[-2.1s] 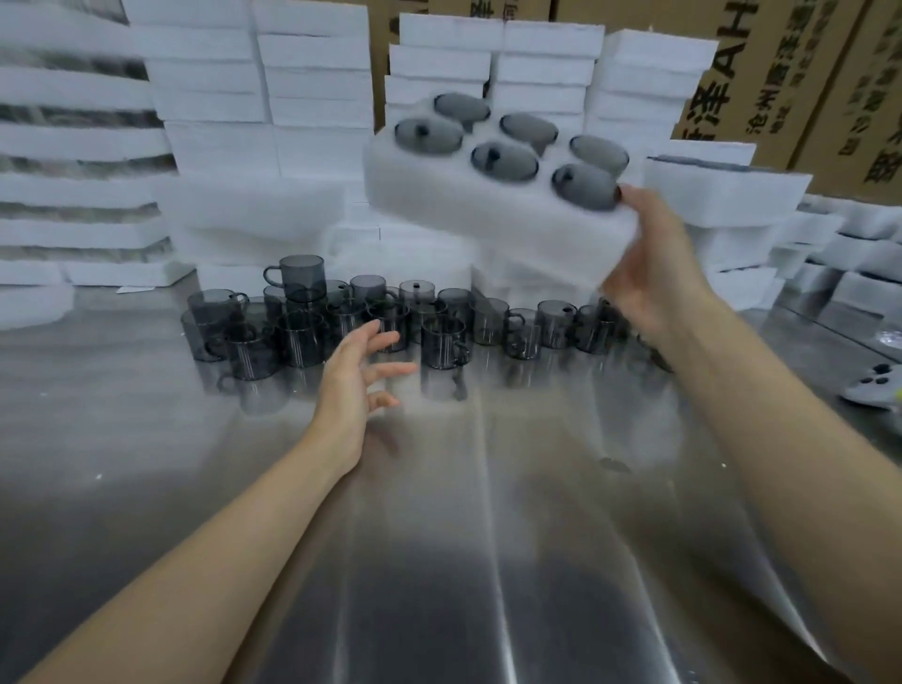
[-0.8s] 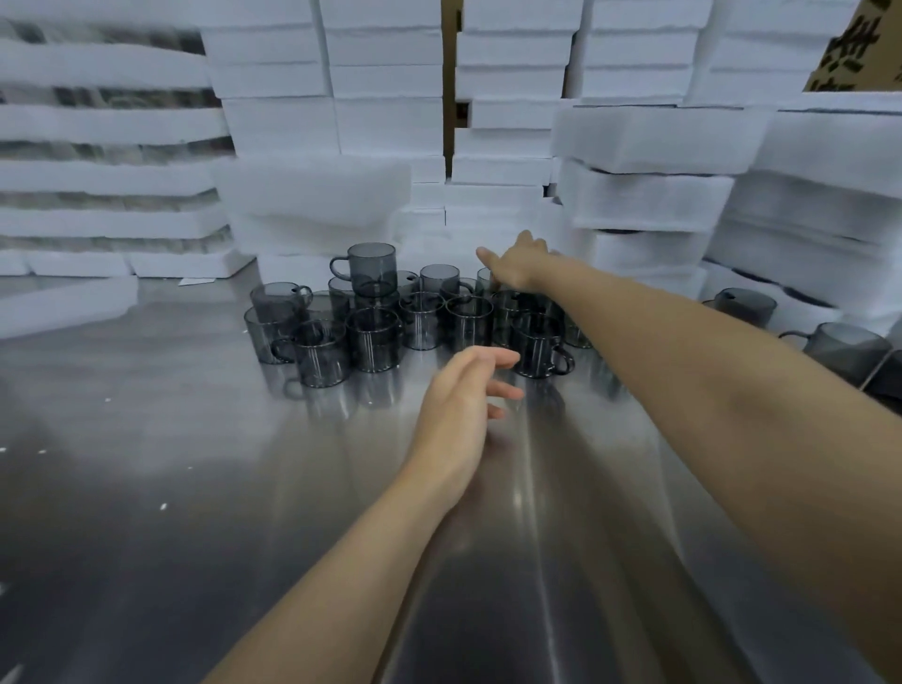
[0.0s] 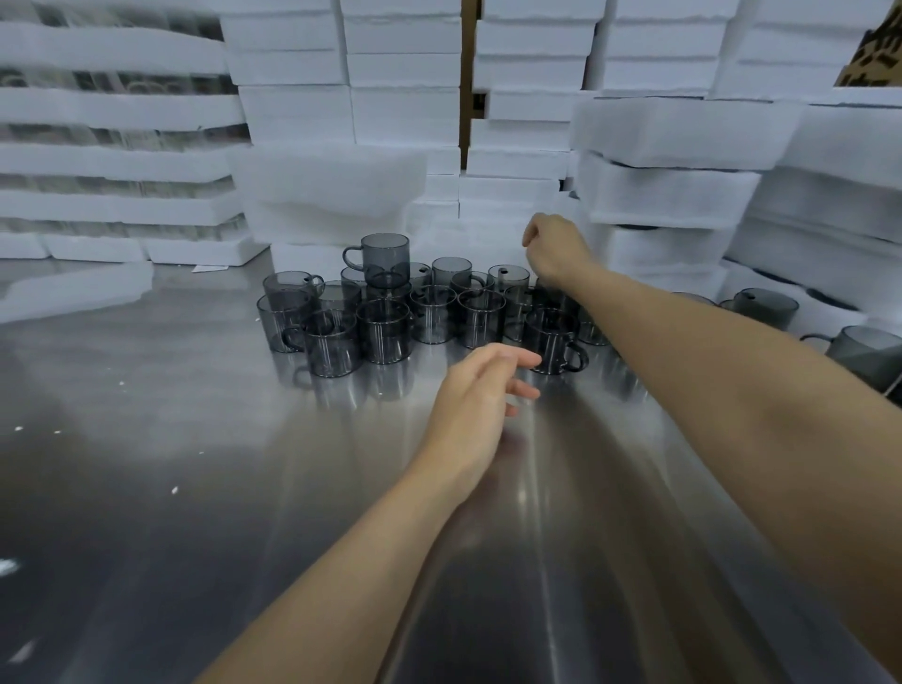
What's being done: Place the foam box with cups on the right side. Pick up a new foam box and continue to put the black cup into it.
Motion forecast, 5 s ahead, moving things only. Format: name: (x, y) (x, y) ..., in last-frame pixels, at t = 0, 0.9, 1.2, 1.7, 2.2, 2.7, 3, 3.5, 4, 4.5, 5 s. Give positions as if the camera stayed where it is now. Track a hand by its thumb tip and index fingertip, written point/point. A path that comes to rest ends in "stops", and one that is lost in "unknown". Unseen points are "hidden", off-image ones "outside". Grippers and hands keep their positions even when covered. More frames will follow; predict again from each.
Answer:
white six-slot foam box: (493, 243) (493, 243) (493, 243) (484, 242) (511, 168) (623, 392) (564, 439) (575, 460) (630, 439) (637, 444) (636, 448)
smoky black glass cup: (715, 331) (715, 331) (715, 331) (715, 331) (715, 331) (715, 331) (715, 331) (664, 333) (735, 197) (564, 322) (532, 361)
left hand: (505, 356)/(544, 362) (504, 358)/(541, 365) (506, 358)/(544, 367) (507, 360)/(546, 368) (498, 357)/(537, 365) (350, 331)/(394, 327) (437, 352)/(450, 342) (452, 386)/(473, 334) (487, 375)/(485, 325) (493, 380)/(501, 332) (494, 383)/(515, 337)
right hand: (545, 243)/(527, 244) (541, 240)/(517, 228) (541, 249)/(511, 230) (523, 244)/(493, 228) (540, 172)/(507, 163) (807, 353)/(725, 329) (794, 405)/(772, 382) (658, 355)/(650, 326) (746, 224)/(761, 210) (555, 325)/(580, 340) (533, 356)/(523, 339)

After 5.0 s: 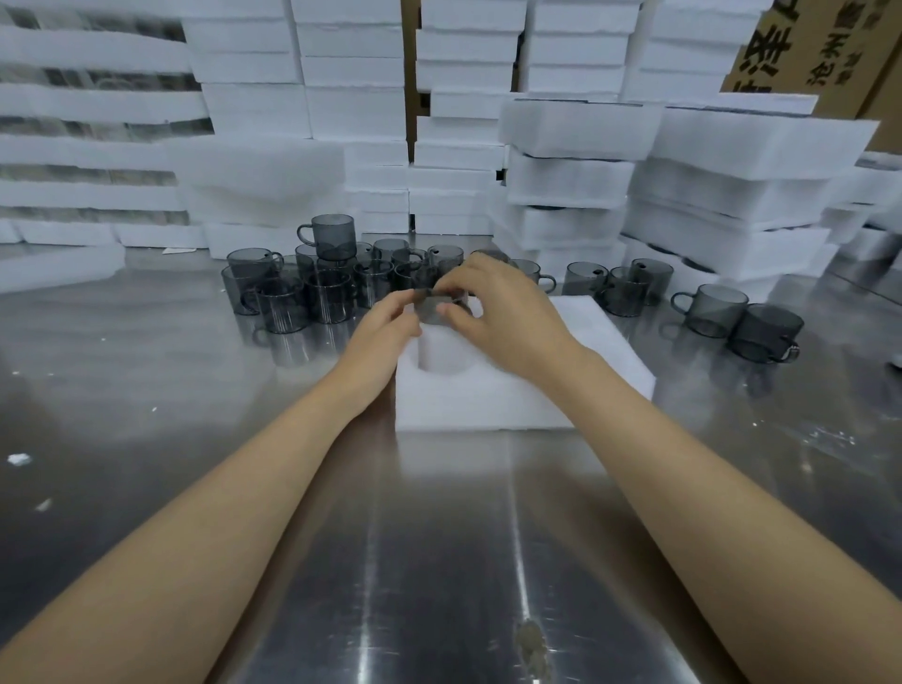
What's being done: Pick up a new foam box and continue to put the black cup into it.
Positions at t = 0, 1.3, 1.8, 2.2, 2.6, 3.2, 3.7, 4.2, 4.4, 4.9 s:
smoky black glass cup: (285, 305) (291, 304) (420, 260) (448, 272) (497, 266) (502, 266) (502, 286) stops
left hand: (414, 325)/(432, 290) (326, 327)/(316, 321) (400, 283)/(409, 270) unknown
right hand: (439, 300)/(434, 289) (465, 304)/(448, 310) (460, 295)/(452, 211) (429, 310)/(441, 232) (483, 236)/(525, 246) (476, 270)/(514, 264) (485, 290)/(517, 245) (485, 292)/(508, 256) (484, 296)/(502, 254) (484, 298)/(500, 281)

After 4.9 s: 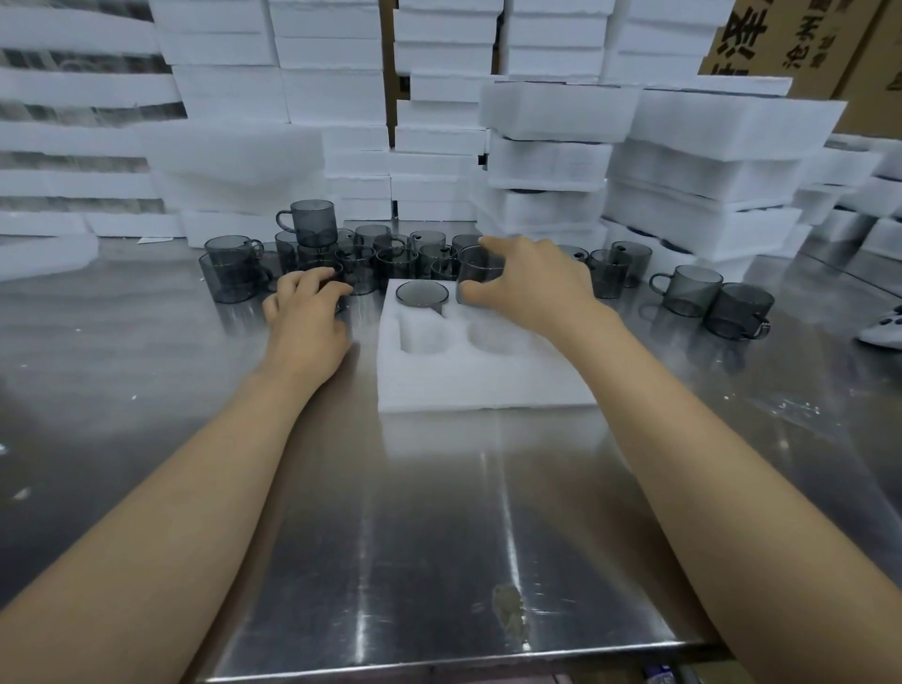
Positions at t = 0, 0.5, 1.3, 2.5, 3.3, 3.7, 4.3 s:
white six-slot foam box: (495, 347) (495, 347) (495, 347) (495, 347) (472, 358) stops
smoky black glass cup: (482, 274) (490, 289) (491, 299) hidden (462, 300) stops
smoky black glass cup: (323, 292) (330, 296) (350, 296) (428, 263) (537, 239) (552, 258) (537, 286)
left hand: (323, 318)/(343, 283) (329, 321)/(348, 289) (367, 303)/(329, 259) (436, 301)/(415, 212) (358, 256)/(343, 244) (352, 251)/(348, 257) (355, 251)/(358, 261)
right hand: (464, 280)/(480, 263) (467, 295)/(479, 277) (499, 309)/(498, 276) (423, 295)/(437, 218) (544, 218)/(540, 215) (549, 272)/(548, 217) (547, 300)/(505, 255)

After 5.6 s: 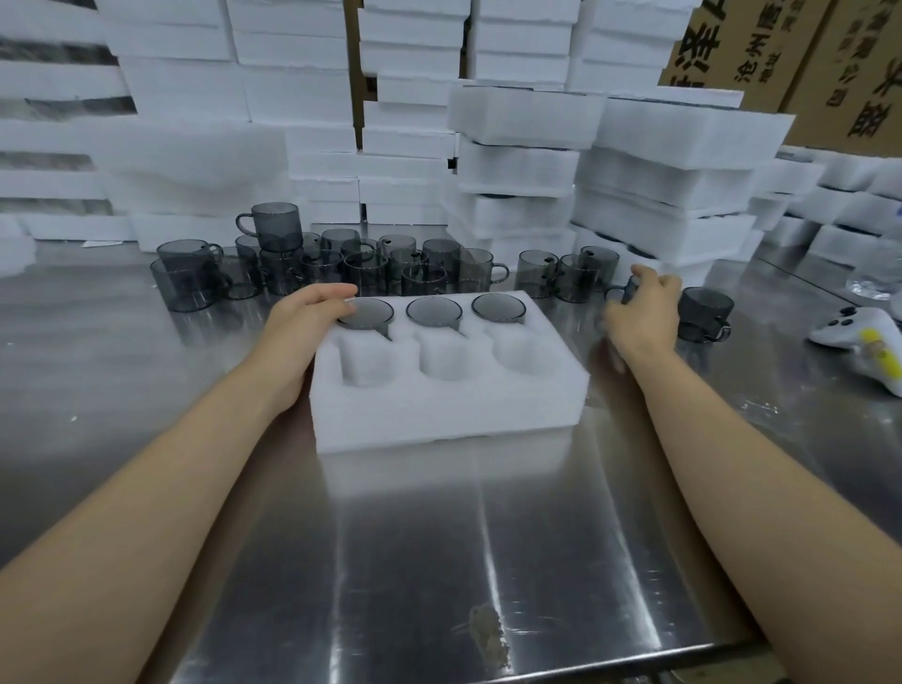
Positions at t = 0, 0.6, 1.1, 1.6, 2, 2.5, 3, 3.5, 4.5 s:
smoky black glass cup: (644, 293) (573, 266) (521, 311) (518, 315) (516, 318) (516, 329) stops
smoky black glass cup: (703, 313) (703, 313) (703, 313) (703, 313) (703, 313) (703, 313) (675, 313) (590, 328) (579, 320)
left hand: (353, 301)/(360, 285) (344, 304)/(360, 286) (335, 297)/(330, 276) (330, 295)/(330, 277) (330, 296)/(334, 278) (332, 295)/(339, 280) stops
right hand: (619, 302)/(637, 269) (560, 222)/(559, 240) (496, 257)/(510, 305) (484, 290)/(504, 313) (489, 284)/(469, 266) (503, 284)/(486, 281) (633, 306)/(649, 291) (518, 316)/(521, 311) (566, 299)/(570, 308)

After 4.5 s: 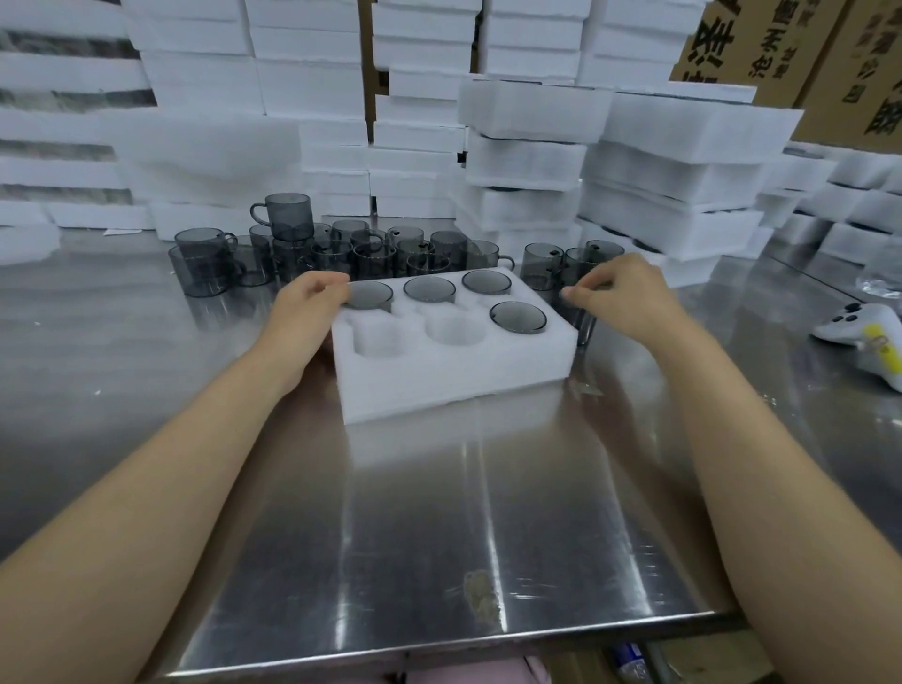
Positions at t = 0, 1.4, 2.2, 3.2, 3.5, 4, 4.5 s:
smoky black glass cup: (581, 310) (453, 309) (452, 324) stops
smoky black glass cup: (602, 258) (602, 258) (602, 258) (614, 246) (601, 198) (386, 301) (370, 323)
left hand: (346, 283)/(352, 272) (346, 284)/(355, 275) (346, 282)/(354, 274) (343, 282)/(365, 281) (355, 284)/(365, 274) (346, 318)/(365, 281) (350, 274)/(371, 284)
right hand: (569, 290)/(573, 299) (423, 322)/(434, 261) (534, 230)/(493, 235) (617, 265)/(617, 253) (608, 217)/(606, 214) (395, 296)/(387, 274) (374, 314)/(360, 295)

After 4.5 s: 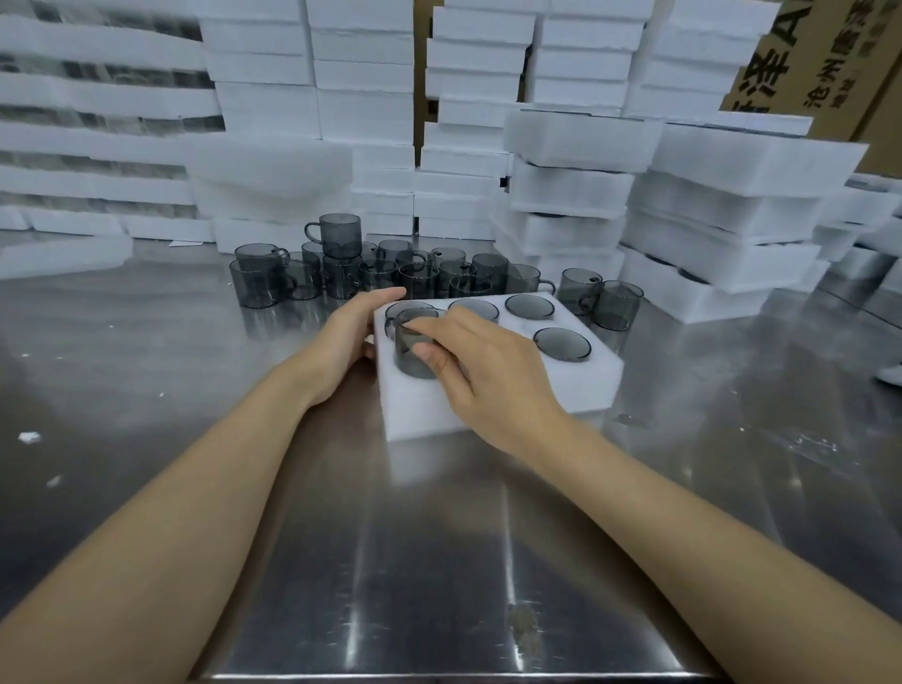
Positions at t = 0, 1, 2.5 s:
white six-slot foam box: (495, 362) (496, 363) (425, 135)
left hand: (399, 294)/(416, 304) (402, 331)/(420, 292) (366, 285)/(399, 308)
right hand: (423, 336)/(410, 316) (393, 438)/(388, 333) (433, 159)/(442, 140)

